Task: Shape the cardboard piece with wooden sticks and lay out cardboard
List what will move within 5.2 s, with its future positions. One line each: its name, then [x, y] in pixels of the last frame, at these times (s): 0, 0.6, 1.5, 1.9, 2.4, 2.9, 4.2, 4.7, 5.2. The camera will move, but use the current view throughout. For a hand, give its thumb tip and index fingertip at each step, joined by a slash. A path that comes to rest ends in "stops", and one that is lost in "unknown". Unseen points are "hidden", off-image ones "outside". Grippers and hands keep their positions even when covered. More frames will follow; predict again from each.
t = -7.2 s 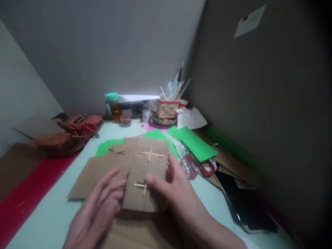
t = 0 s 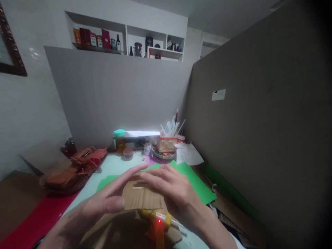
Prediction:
small cardboard piece with crossed wooden sticks: [144, 195] [144, 195] [144, 187] [144, 185] [144, 184] [145, 179] [139, 183] stops
left hand: [126, 192]/[145, 166] [137, 199]/[143, 162] [143, 199]/[141, 158] [145, 196]/[142, 159] [139, 195]/[142, 159] [139, 185]/[142, 159] [137, 189]/[138, 175] stops
right hand: [157, 185]/[139, 177] [158, 180]/[147, 170] [146, 197]/[146, 167] [147, 197]/[147, 166] [148, 195]/[147, 166] [150, 191]/[149, 163] unknown

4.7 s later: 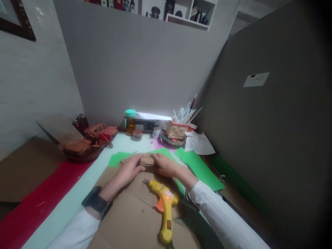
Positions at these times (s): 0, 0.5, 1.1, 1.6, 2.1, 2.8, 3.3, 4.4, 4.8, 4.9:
small cardboard piece with crossed wooden sticks: [147, 162] [147, 161] [171, 155] [168, 164] [161, 165] [165, 165] [159, 181] [167, 187] [166, 190] [165, 189]
left hand: [145, 165]/[146, 155] [146, 165]/[147, 155] [143, 161]/[142, 149] [164, 163]/[161, 154] [156, 159]/[153, 155] [165, 161]/[160, 155] [164, 157]/[158, 159] [169, 163]/[159, 169] [173, 166]/[165, 160] [171, 165]/[164, 160]
right hand: [149, 168]/[149, 160] [149, 170]/[148, 161] [172, 152]/[168, 155] [184, 154]/[160, 167] [187, 153]/[167, 167] [178, 160]/[176, 167] [176, 169]/[174, 176] [177, 165]/[180, 175] [175, 166]/[173, 173] [177, 165]/[174, 170]

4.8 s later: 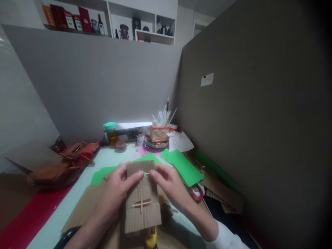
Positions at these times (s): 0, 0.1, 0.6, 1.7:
small cardboard piece with crossed wooden sticks: [142, 195] [141, 195] [143, 199] [149, 169]
left hand: [146, 170]/[142, 165] [144, 169]/[141, 166] [147, 172]/[142, 171] [120, 166]/[117, 165]
right hand: [148, 169]/[150, 177] [149, 168]/[150, 174] [146, 174]/[147, 178] [155, 165]/[157, 161]

